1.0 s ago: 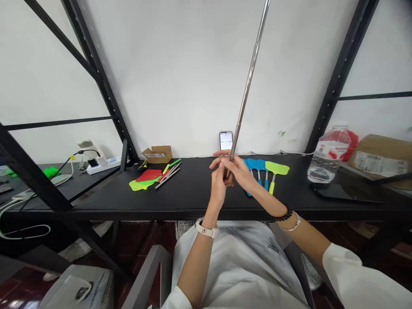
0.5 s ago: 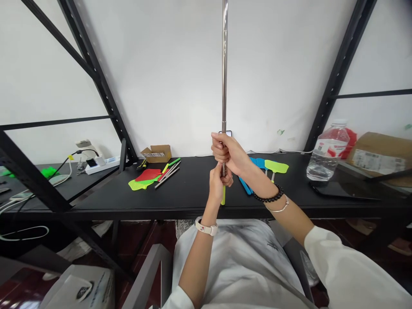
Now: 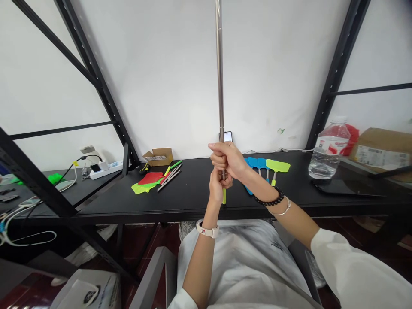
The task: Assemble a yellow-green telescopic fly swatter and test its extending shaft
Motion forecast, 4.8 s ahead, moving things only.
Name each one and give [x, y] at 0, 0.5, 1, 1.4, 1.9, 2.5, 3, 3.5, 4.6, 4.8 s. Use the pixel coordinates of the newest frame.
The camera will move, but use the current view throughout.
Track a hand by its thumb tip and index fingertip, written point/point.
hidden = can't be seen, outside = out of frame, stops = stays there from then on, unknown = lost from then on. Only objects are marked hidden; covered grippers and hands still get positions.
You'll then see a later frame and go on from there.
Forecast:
telescopic fly swatter with yellow-green handle: [221, 90] [202, 91] [208, 91] [213, 91] [204, 87] [204, 87] [209, 86] [213, 82] [215, 87] [225, 86]
left hand: [216, 163]/[223, 180] [215, 153]/[218, 168] [218, 152]/[216, 168] [209, 145]/[219, 152] [218, 136]/[221, 143] [219, 141]/[220, 149] [222, 144]/[222, 152] [223, 145]/[226, 151] [222, 158]/[227, 156] [220, 163]/[221, 170]
right hand: [208, 147]/[226, 158] [202, 141]/[217, 146] [208, 144]/[221, 148] [210, 147]/[224, 152] [207, 146]/[215, 152] [209, 153]/[218, 155] [212, 158]/[220, 161] [214, 135]/[210, 135] [218, 146]/[214, 160] [222, 147]/[219, 160]

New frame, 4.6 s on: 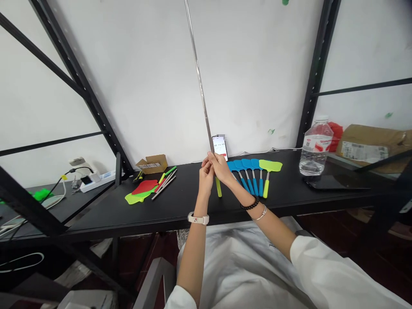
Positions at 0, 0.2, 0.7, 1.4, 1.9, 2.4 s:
telescopic fly swatter with yellow-green handle: [203, 94] [212, 93] [209, 92] [200, 90] [211, 91] [207, 94]
left hand: [215, 163]/[219, 160] [212, 168]/[214, 174] [216, 144]/[221, 143] [215, 151]/[218, 154] [217, 153]/[221, 146] [216, 154]/[218, 147]
right hand: [209, 152]/[207, 166] [213, 152]/[212, 165] [212, 154]/[212, 164] [215, 167]/[213, 168] [211, 135]/[210, 148] [209, 139]/[208, 152]

